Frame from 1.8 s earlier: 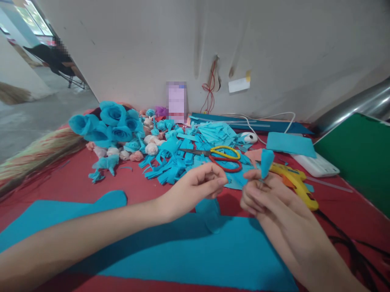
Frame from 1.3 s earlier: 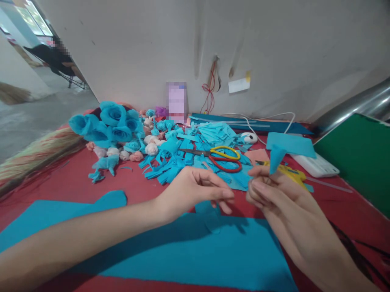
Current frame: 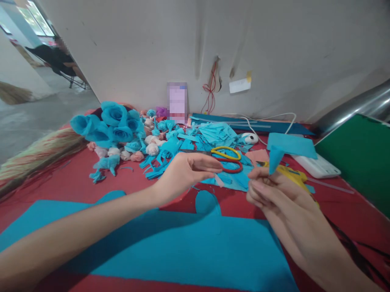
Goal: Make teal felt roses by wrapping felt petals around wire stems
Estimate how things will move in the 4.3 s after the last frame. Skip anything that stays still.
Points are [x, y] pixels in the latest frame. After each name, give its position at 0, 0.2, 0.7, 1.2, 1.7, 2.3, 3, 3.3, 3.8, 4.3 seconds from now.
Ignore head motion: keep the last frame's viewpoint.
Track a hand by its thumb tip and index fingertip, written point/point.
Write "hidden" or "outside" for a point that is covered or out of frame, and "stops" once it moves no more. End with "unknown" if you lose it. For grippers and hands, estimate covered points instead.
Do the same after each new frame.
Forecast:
teal felt rosebud on wire stem: [275, 159] [275, 159] [276, 158] [269, 159] [248, 162] [212, 205] [258, 171] [272, 167] [264, 171] [207, 181]
teal felt petal: [211, 215] [211, 215] [211, 215] [211, 215] [211, 215] [211, 218] [239, 187] [234, 183] hidden hidden
left hand: [222, 175]/[222, 168] [216, 173]/[215, 161] [208, 165]/[210, 153] [202, 159]/[210, 142] [213, 173]/[219, 152] [212, 158]/[213, 164] [240, 199]/[233, 185] [233, 186]/[226, 185] [228, 236]/[220, 234] [227, 255]/[216, 254]
right hand: [250, 179]/[251, 179] [251, 178]/[252, 180] [251, 177]/[251, 179] [249, 178]/[249, 177] [234, 191]/[237, 192] [215, 226]/[226, 225] [234, 190]/[236, 191] [243, 191]/[242, 188] [237, 189]/[236, 191] [196, 202]/[205, 216]

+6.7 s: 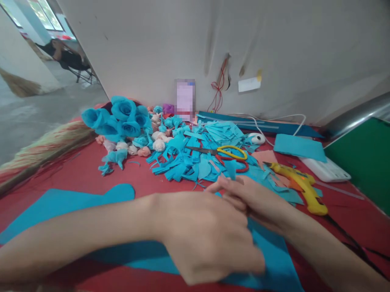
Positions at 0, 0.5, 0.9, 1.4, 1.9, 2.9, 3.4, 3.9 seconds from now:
teal felt rosebud on wire stem: hidden [239, 181] [291, 161] [279, 163] [285, 163] [333, 136] [296, 145] [263, 173]
left hand: [243, 247]/[239, 250] [228, 245]/[223, 251] [235, 245]/[228, 245] [250, 248]/[231, 249] [247, 246]/[236, 247] outside/[237, 283] outside/[212, 291] [256, 198]/[244, 199]

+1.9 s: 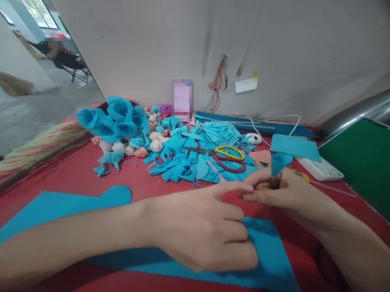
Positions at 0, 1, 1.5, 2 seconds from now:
teal felt rosebud on wire stem: [279, 165] [326, 138] [290, 147] [258, 174]
left hand: [241, 249]/[231, 250] outside/[232, 286] outside [248, 202]/[237, 202]
right hand: [237, 197]/[246, 201] [262, 161]/[271, 171] [249, 166]/[254, 171] [225, 206]/[223, 207]

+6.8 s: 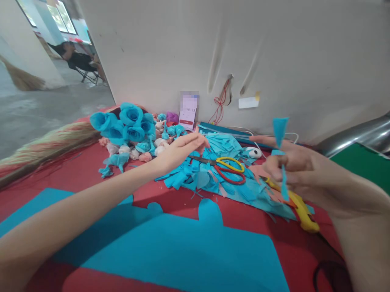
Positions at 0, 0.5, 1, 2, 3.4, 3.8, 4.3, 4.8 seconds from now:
teal felt rosebud on wire stem: [280, 131] [216, 140] [248, 132] [282, 117] [341, 129] [332, 130] [263, 163] [229, 210]
teal felt petal: [285, 185] [231, 194] [266, 192] [284, 162] [334, 155] [321, 158] [247, 201] hidden
left hand: [206, 141]/[208, 148] [214, 154]/[213, 158] [217, 161]/[223, 148] [229, 174]/[214, 187] [205, 149]/[208, 142] [203, 132]/[212, 138] [211, 129]/[230, 136] [205, 127]/[234, 133]
right hand: [273, 174]/[252, 139] [227, 189]/[208, 143] [256, 182]/[229, 137] [273, 156]/[256, 128] [329, 147]/[302, 128] [322, 146]/[294, 129] [245, 199]/[243, 188] [225, 218]/[224, 223]

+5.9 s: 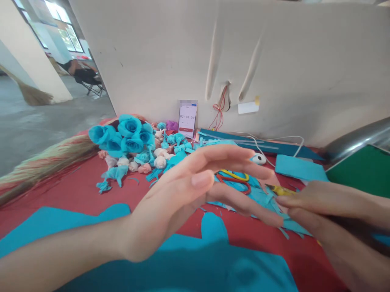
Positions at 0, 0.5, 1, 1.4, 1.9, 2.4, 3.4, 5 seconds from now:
teal felt rosebud on wire stem: hidden hidden [375, 232] [362, 212] [261, 171] [262, 176] [260, 169] [295, 218]
right hand: [296, 213]/[288, 211] [293, 195]/[278, 203] [286, 206]/[275, 196] [264, 192]/[263, 202] [248, 170]/[250, 174] [248, 170]/[250, 169] [247, 173]/[250, 179] [242, 206]/[242, 166]

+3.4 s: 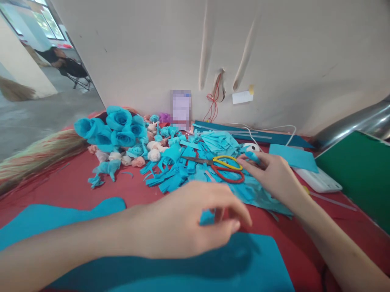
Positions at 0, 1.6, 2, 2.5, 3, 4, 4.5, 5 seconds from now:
teal felt rosebud on wire stem: [252, 157] [282, 197] [252, 195] [244, 195] [235, 184] [226, 171] [226, 169] [236, 174]
teal felt petal: hidden hidden [227, 176] [229, 185] [221, 184] [216, 172] [217, 171] [221, 177]
left hand: [233, 226]/[249, 234] [221, 172]/[228, 174] [231, 173]/[228, 171] [226, 185]/[250, 190] [235, 193]/[243, 172] [233, 183]/[244, 168] [226, 179]/[234, 149] [234, 192]/[245, 152]
right hand: [239, 160]/[242, 166] [232, 190]/[232, 150] [212, 206]/[212, 156] [211, 215]/[213, 163] [208, 216]/[208, 165] [214, 192]/[200, 195] [214, 196]/[195, 198] [212, 198]/[194, 184]

